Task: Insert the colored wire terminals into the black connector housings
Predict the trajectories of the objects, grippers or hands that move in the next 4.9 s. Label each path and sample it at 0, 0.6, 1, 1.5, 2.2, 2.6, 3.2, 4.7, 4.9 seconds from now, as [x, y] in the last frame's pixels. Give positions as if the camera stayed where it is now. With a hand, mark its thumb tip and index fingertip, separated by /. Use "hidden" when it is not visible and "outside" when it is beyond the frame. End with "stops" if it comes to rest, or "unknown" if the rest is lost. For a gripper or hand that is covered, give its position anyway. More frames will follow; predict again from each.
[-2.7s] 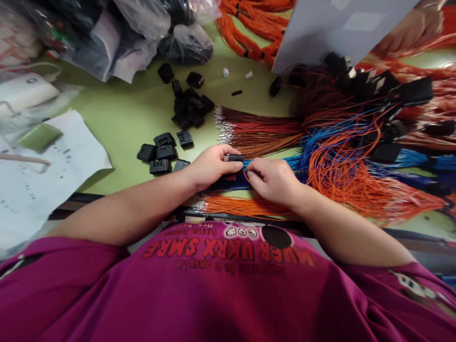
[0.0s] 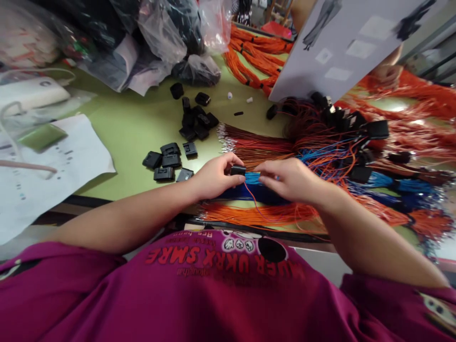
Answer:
black connector housing with attached wires: [237, 171] [233, 167] [239, 161] [246, 153] [245, 154] [245, 154] [245, 157] [241, 155] [241, 155]
left hand: [246, 179]/[242, 168] [240, 174]/[239, 164] [245, 166]/[246, 156] [252, 156]/[252, 147] [248, 159]/[250, 147] [249, 160]/[250, 148] [250, 166]/[249, 152] [249, 164]/[245, 151] [250, 165]/[245, 152]
right hand: [261, 177]/[254, 176] [262, 161]/[260, 163] [262, 157]/[254, 153] [265, 158]/[259, 161] [263, 162]/[263, 168] [262, 163]/[262, 170] [262, 164]/[265, 173] [255, 163]/[255, 169] [255, 164]/[254, 170]

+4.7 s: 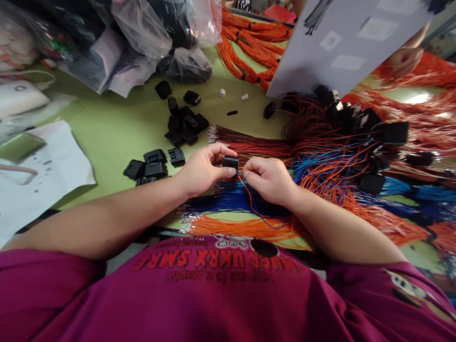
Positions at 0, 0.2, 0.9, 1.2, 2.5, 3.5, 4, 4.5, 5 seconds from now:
right hand: [246, 172]/[246, 179] [245, 173]/[245, 180] [244, 171]/[243, 176] [245, 172]/[244, 178] [245, 172]/[246, 178] [259, 158]/[257, 161] [264, 156]/[261, 157] [257, 157]/[250, 152] [253, 154]/[249, 157]

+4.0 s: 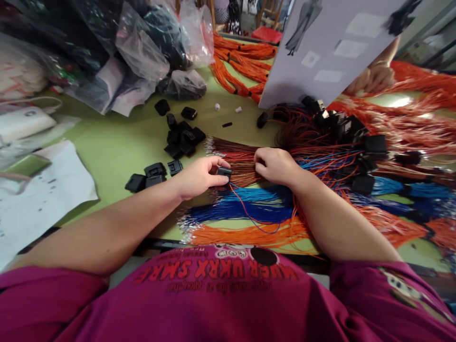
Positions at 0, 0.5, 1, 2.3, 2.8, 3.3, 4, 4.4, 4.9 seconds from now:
brown wire with metal terminal: [255, 162] [249, 162] [245, 163] [250, 156] [249, 158] [245, 164] [245, 172] stops
left hand: [230, 180]/[230, 171] [231, 178]/[232, 167] [235, 179]/[236, 168] [231, 183]/[233, 174] [232, 178]/[232, 169] [234, 174]/[235, 162] stops
right hand: [259, 164]/[256, 164] [252, 165]/[245, 161] [248, 163]/[245, 166] [252, 157]/[249, 159] [250, 160]/[247, 162] [246, 167]/[242, 166] [250, 172]/[248, 177] [251, 171]/[251, 177] [247, 173]/[251, 180]

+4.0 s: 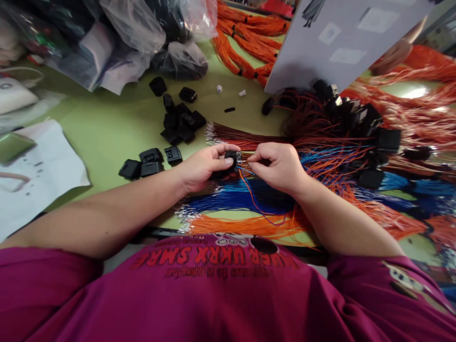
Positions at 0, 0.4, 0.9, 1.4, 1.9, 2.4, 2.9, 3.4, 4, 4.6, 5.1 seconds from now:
left hand: [236, 163]/[237, 150] [235, 163]/[237, 151] [237, 164]/[236, 152] [241, 171]/[238, 160] [239, 169]/[237, 158] [241, 170]/[238, 160] [241, 171]/[238, 160] [240, 168]/[237, 158] [240, 170]/[238, 160] [241, 168]/[239, 158] [238, 164]/[235, 154]
right hand: [253, 162]/[251, 167] [255, 160]/[254, 167] [250, 162]/[254, 170] [245, 168]/[246, 176] [250, 167]/[245, 173] [246, 168]/[247, 175] [247, 167]/[246, 173] [248, 166]/[246, 172] [245, 165]/[246, 172] [246, 162]/[246, 169] [258, 145]/[254, 148]

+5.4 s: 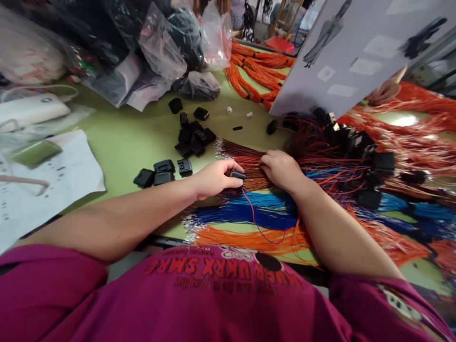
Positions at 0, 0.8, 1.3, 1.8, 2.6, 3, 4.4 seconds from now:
brown wire with metal terminal: [261, 161] [256, 168] [258, 172] [256, 173] [252, 175] stops
left hand: [244, 183]/[244, 175] [248, 177]/[249, 167] [247, 177]/[246, 166] [246, 178]/[245, 167] [247, 181]/[246, 172] stops
right hand: [262, 164]/[262, 166] [259, 170]/[255, 172] [262, 174]/[257, 179] [259, 176]/[257, 182] [256, 178]/[252, 182] stops

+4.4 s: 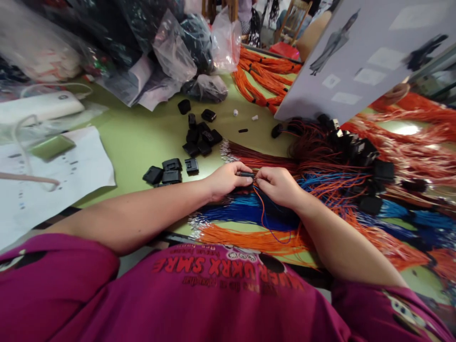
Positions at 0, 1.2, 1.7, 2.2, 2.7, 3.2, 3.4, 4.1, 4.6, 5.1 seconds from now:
reddish-brown wire with metal terminal: hidden hidden [271, 147] [260, 172] [262, 174] [260, 176] [257, 177] stops
right hand: [258, 181]/[256, 185] [264, 176]/[263, 181] [274, 151]/[270, 151] [260, 174]/[259, 176] [265, 177]/[259, 182] [263, 179]/[263, 185] [257, 181]/[258, 183] [261, 181]/[259, 186] [262, 182]/[261, 188] [259, 182]/[257, 187]

